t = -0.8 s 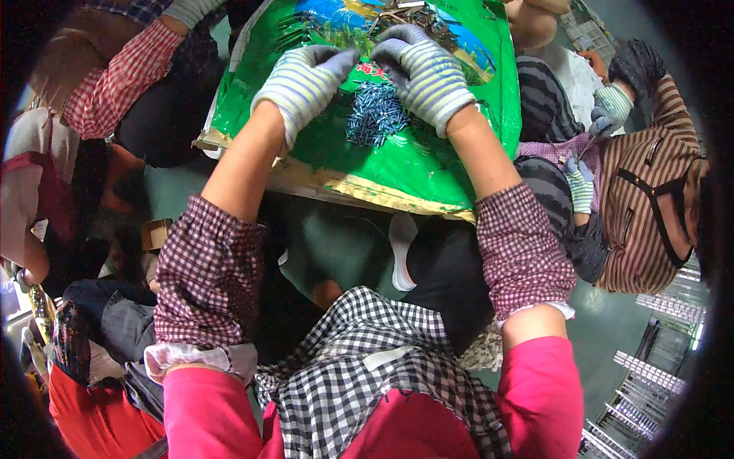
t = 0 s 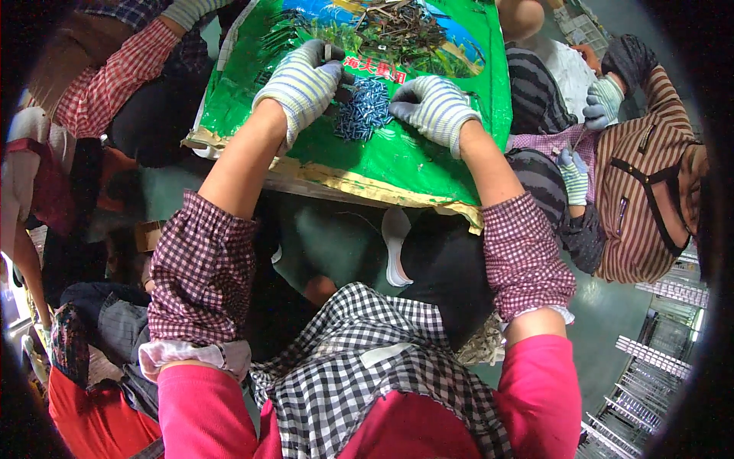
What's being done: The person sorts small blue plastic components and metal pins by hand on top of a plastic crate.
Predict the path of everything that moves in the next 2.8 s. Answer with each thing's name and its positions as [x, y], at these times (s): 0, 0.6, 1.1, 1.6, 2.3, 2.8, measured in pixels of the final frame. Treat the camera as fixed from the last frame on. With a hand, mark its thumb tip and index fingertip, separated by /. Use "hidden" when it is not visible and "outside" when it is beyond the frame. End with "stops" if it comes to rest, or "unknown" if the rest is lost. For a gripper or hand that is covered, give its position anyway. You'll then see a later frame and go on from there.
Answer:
small metal pin: [328, 52] [363, 58] [378, 78] [382, 80] [384, 73] [386, 69]
small blue plastic component: [389, 108] [392, 80] [384, 84] [385, 87] [379, 89] hidden
left hand: [342, 63]/[345, 61] [357, 59]/[362, 62] [381, 84]/[383, 84] [379, 84]/[385, 92] [377, 81]/[388, 71] [385, 83]/[394, 71]
right hand: [394, 110]/[398, 105] [394, 90]/[396, 84] [387, 92]/[388, 81] [396, 94]/[392, 80] [389, 97]/[388, 90] [383, 88]/[391, 80]

